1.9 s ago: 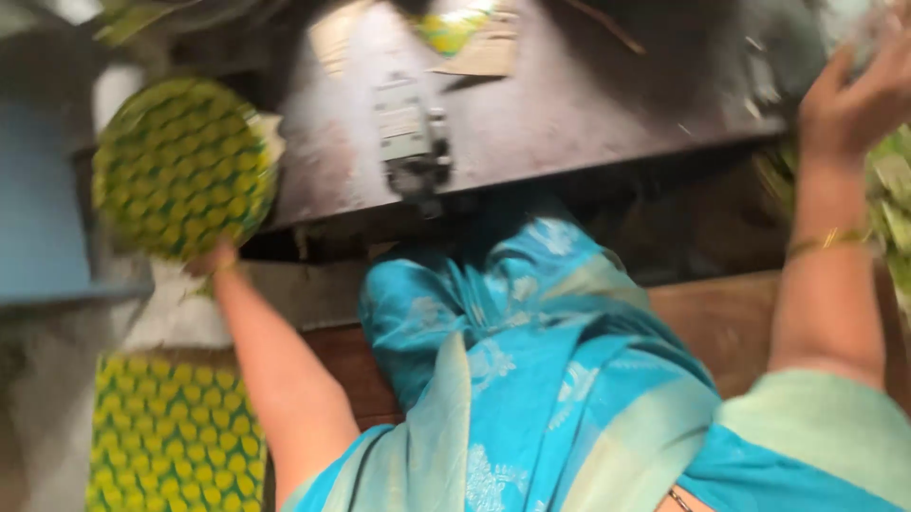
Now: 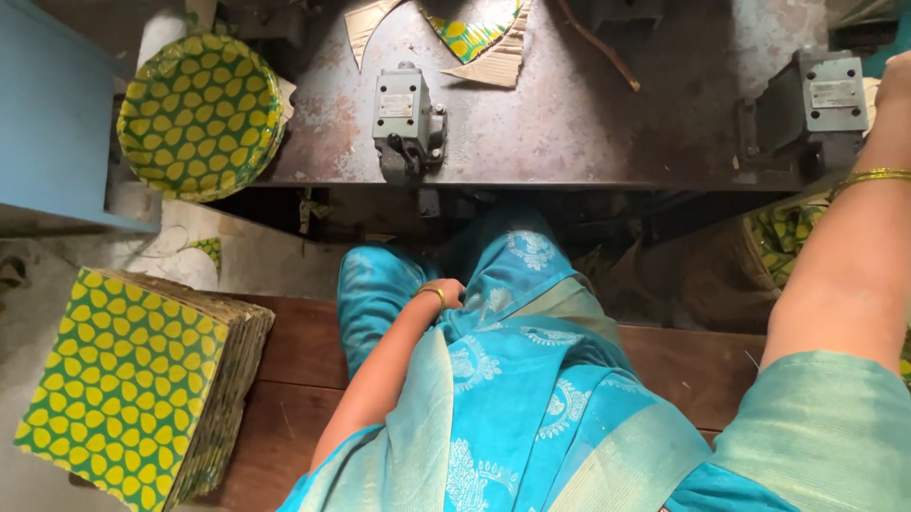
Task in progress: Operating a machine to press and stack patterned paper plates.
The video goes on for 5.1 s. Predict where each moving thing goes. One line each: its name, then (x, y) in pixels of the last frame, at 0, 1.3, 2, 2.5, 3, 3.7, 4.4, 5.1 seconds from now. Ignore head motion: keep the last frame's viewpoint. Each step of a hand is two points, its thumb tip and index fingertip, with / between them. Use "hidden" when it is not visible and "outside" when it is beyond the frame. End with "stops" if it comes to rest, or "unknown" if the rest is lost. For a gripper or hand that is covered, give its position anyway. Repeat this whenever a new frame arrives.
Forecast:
green and yellow paper plate: hidden hidden hidden hidden outside (231, 135) (200, 112) (200, 112)
leaf-patterned square paper sheet: (121, 387) (121, 387) (121, 387) (121, 387) (121, 387) (121, 387) (143, 362) (192, 75)
left hand: (463, 309)/(465, 297) (224, 333)/(186, 346) (222, 353)/(189, 366) (222, 339)/(191, 356) (251, 333)/(212, 351) (258, 330)/(223, 352) (200, 365)/(192, 349) (247, 309)/(193, 307)
right hand: (889, 71)/(900, 65) outside outside outside outside (261, 159)/(242, 152) (290, 195)/(253, 172) (370, 13)/(359, 11)

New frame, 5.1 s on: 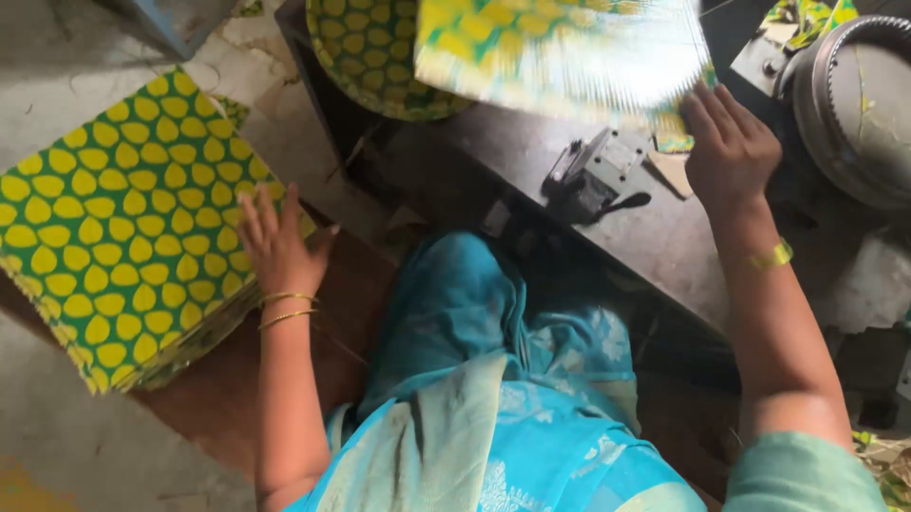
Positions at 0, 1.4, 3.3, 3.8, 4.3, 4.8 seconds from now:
leaf-patterned square paper sheet: (562, 43) hidden outside outside outside hidden
leaf-patterned square paper sheet: (135, 228) (489, 242) hidden (837, 154) hidden hidden
black valve lever: outside outside outside outside (900, 447) (866, 477)
left hand: (335, 228)/(288, 187) (343, 380)/(370, 352) (454, 289)/(455, 273) (458, 284)/(458, 267) (457, 288)/(454, 271) (455, 294)/(452, 276)
right hand: (695, 113)/(689, 104) (605, 255)/(591, 228) unknown

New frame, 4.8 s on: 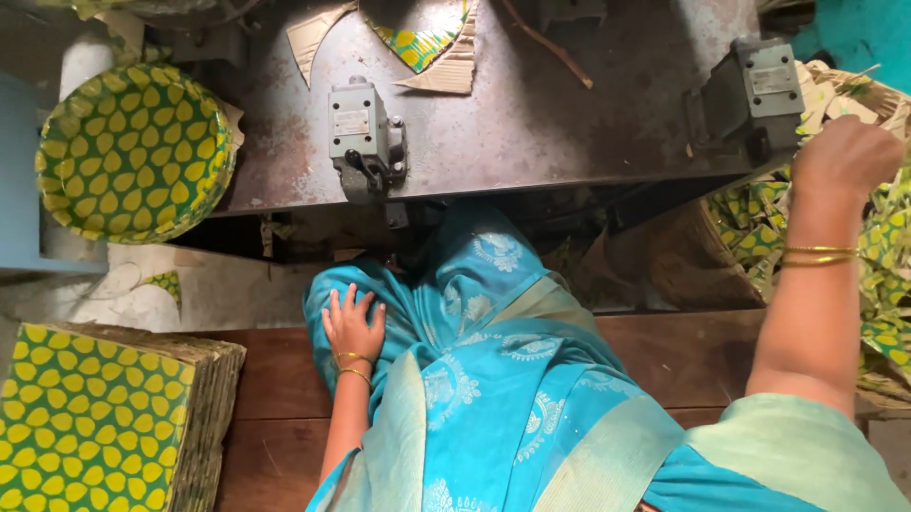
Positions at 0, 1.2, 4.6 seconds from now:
left hand: (382, 306)/(372, 294) (381, 306)/(372, 294) (314, 339)/(282, 327)
right hand: (841, 138)/(836, 148) (841, 144)/(842, 151) (270, 144)/(272, 153)

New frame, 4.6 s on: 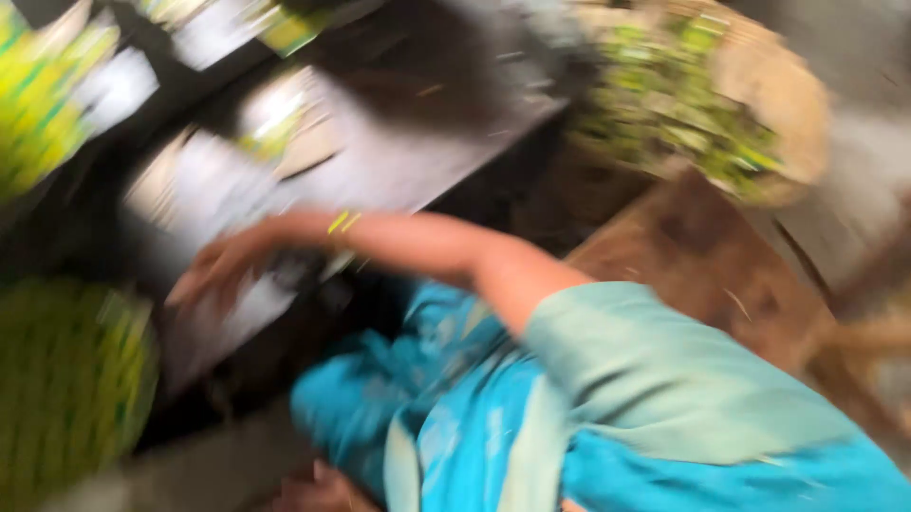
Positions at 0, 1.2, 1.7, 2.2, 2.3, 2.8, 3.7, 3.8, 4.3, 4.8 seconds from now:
black valve lever: hidden hidden hidden hidden hidden hidden hidden hidden (586, 28) outside
black valve lever: hidden (294, 305) (297, 310) (292, 312) (292, 311) (292, 311) (294, 287) (296, 274) stops
left hand: (321, 457)/(283, 468) (327, 462)/(293, 483) (329, 464)/(296, 485) (329, 463)/(296, 484) (329, 463)/(295, 484) (329, 461)/(296, 482) (333, 459)/(299, 479) (332, 461)/(299, 480) (329, 472)/(295, 493) (331, 465)/(285, 495)
right hand: (186, 299)/(188, 310) (286, 352)/(263, 358) (284, 357)/(265, 358) (279, 361)/(259, 360) (280, 359)/(260, 358) (282, 356)/(264, 353) (263, 327)/(257, 324) (245, 305)/(243, 302) (368, 110)/(368, 103) outside

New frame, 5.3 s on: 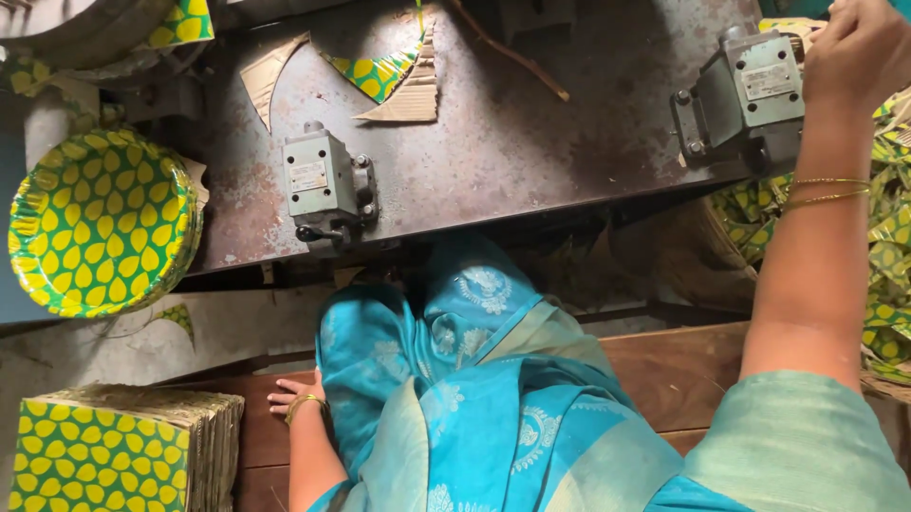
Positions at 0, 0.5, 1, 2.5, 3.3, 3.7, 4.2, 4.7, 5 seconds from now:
green and yellow paper plate: hidden hidden hidden hidden hidden hidden outside (469, 76) (459, 105)
black valve lever: (851, 57) (876, 70) (877, 76) (860, 147) stops
left hand: (320, 363)/(274, 378) (326, 359)/(280, 372) (330, 361)/(282, 371) (332, 363)/(279, 371) (338, 368)/(283, 375) (342, 369)/(285, 379) (339, 370)/(287, 378) (306, 358)/(290, 350) (204, 380)/(143, 387)
right hand: (853, 13)/(830, 18) (892, 19)/(870, 34) (879, 19)/(863, 38) (589, 42)/outside outside outside outside (455, 197)/(446, 186) (457, 210)/(464, 178)

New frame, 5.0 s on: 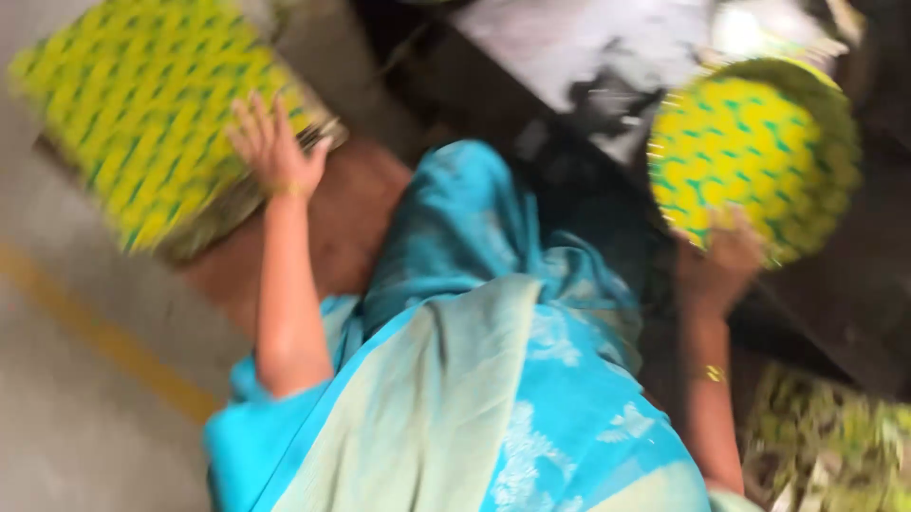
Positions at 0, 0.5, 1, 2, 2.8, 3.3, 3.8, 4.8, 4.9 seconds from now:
green and yellow paper plate: (754, 161) (742, 145) (763, 224) stops
leaf-patterned square paper sheet: (157, 107) (188, 122) (628, 225) outside hidden hidden hidden hidden hidden
left hand: (325, 141)/(277, 96) (267, 144)/(266, 127) (459, 309)/(463, 305) (487, 272)/(488, 248) (491, 258)/(490, 240) stops
right hand: (674, 230)/(711, 216) (672, 220)/(678, 205) (717, 286)/(752, 277) (876, 145)/outside unknown

